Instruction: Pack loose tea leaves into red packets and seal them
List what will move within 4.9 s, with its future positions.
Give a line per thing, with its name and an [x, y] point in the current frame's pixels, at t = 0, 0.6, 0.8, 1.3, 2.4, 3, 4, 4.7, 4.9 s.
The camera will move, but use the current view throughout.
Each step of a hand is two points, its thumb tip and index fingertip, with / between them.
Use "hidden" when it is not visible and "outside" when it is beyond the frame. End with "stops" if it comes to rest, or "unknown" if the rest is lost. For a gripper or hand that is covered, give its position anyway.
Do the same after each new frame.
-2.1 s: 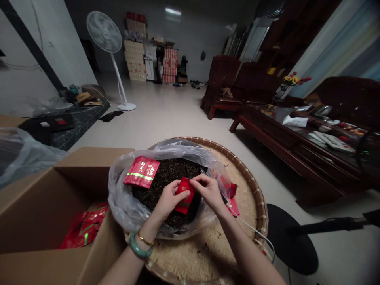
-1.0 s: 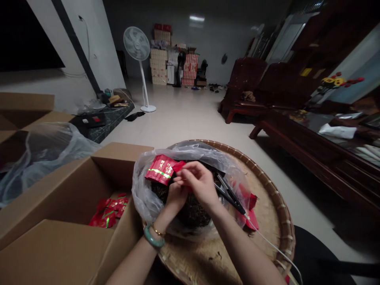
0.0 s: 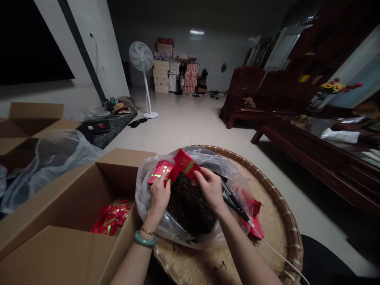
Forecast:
red tea packet: [173, 173] [197, 189] [200, 194] [204, 203] [204, 207] [206, 199] [199, 202] [186, 189] [186, 189]
left hand: [168, 179]/[168, 173] [193, 189]/[190, 184] [197, 194]/[194, 188] [199, 200]/[198, 195] [203, 204]/[202, 198] [197, 197]/[196, 193] [187, 193]/[186, 181] [188, 195]/[184, 181] [186, 194]/[182, 181]
right hand: [194, 173]/[191, 168] [207, 179]/[202, 171] [213, 187]/[207, 178] [215, 196]/[214, 184] [216, 197]/[213, 193] [213, 198]/[209, 197] [210, 201]/[198, 199] [204, 199]/[202, 191] [193, 209]/[193, 188]

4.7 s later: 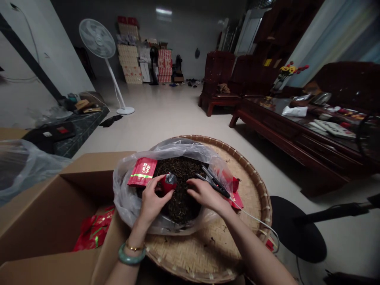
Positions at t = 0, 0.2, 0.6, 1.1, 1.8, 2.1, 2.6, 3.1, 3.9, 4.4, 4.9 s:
left hand: [171, 189]/[166, 176] [169, 188]/[163, 176] [167, 187]/[160, 176] [167, 187]/[160, 176] [166, 188]/[160, 176] [166, 188]/[160, 177] [174, 187]/[170, 175] stops
right hand: [188, 189]/[185, 182] [178, 200]/[177, 180] [173, 196]/[171, 181] [177, 194]/[176, 181] [183, 186]/[179, 178] [177, 188]/[176, 183] [190, 171]/[186, 165] [185, 181]/[177, 173] [184, 181]/[172, 168] [181, 190]/[171, 164] [181, 181]/[172, 167]

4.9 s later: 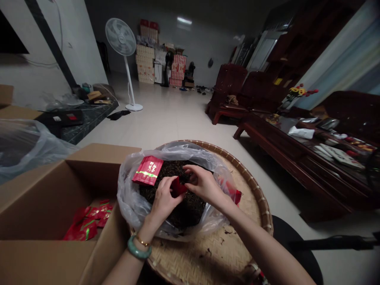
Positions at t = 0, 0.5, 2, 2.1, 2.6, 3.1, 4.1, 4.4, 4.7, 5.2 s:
red tea packet: [179, 187] [179, 188] [177, 190] [177, 190] [177, 190] [175, 191] [187, 196] [190, 201] [190, 204] [188, 201]
black corded heat sealer: [224, 196] [224, 196] [224, 196] [224, 196] [224, 196] [224, 196] [224, 196] [224, 196] [224, 196] [217, 188]
left hand: [182, 192]/[179, 178] [182, 193]/[179, 180] [182, 192]/[178, 175] [182, 193]/[178, 174] [181, 193]/[177, 174] [181, 193]/[177, 174] [188, 185]/[186, 185] [191, 189]/[188, 190] [198, 196]/[195, 189] [198, 196]/[196, 192]
right hand: [189, 185]/[182, 170] [183, 194]/[176, 179] [183, 184]/[177, 181] [183, 186]/[175, 182] [179, 191]/[177, 187] [178, 192]/[175, 182] [191, 186]/[192, 186] [191, 189]/[193, 192] [192, 190]/[193, 193] [212, 190]/[214, 180]

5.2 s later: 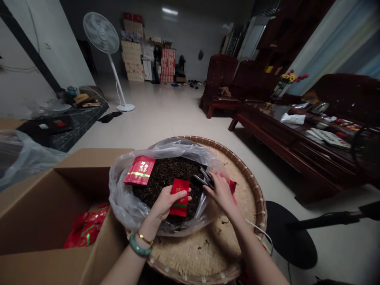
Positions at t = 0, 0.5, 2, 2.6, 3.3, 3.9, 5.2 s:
red tea packet: [179, 198] [177, 193] [179, 198] [180, 197] [178, 194] [181, 196] [191, 176]
black corded heat sealer: [207, 181] [211, 178] [193, 183] [194, 181] [206, 175] [214, 189] [214, 189]
left hand: [189, 191]/[188, 187] [185, 188]/[185, 183] [189, 194]/[186, 190] [189, 192]/[186, 190] [187, 190]/[185, 188] [188, 185]/[186, 182] [169, 177]/[167, 172]
right hand: [205, 184]/[207, 174] [209, 183]/[207, 174] [193, 189]/[186, 183] [193, 188]/[188, 182] [203, 181]/[201, 174] [184, 181]/[187, 186] [183, 182]/[186, 175]

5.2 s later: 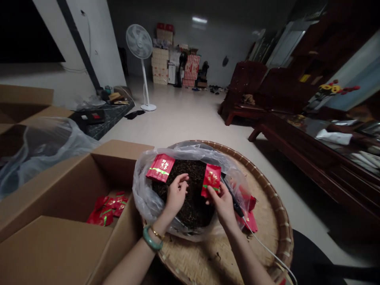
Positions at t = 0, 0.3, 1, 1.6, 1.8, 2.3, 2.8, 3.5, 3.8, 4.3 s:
red tea packet: [211, 181] [126, 187] hidden hidden hidden hidden hidden hidden hidden hidden
red tea packet: [161, 168] [161, 168] [163, 164] [194, 192] [194, 192] [196, 191] [195, 188] [195, 191] [194, 191] [184, 183]
right hand: [204, 185]/[206, 179] [171, 182]/[174, 162] [196, 185]/[193, 182] [204, 186]/[205, 173] [203, 188]/[204, 175] [209, 186]/[206, 187] [205, 188]/[203, 188] [202, 193]/[192, 193] [193, 191]/[189, 195] [206, 182]/[201, 178]

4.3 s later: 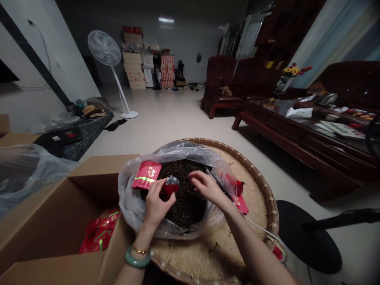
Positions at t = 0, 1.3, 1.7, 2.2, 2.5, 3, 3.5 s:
red tea packet: [171, 187] [161, 185] [160, 185] [168, 185] [172, 186] stops
left hand: [171, 191]/[169, 179] [168, 189]/[164, 181] [168, 189]/[164, 180] [173, 189]/[170, 177] [179, 189]/[177, 176] stops
right hand: [191, 181]/[187, 178] [182, 198]/[177, 188] [185, 187]/[185, 179] [190, 181]/[191, 172] [192, 174]/[193, 164] [189, 182]/[183, 174] [190, 183]/[182, 182]

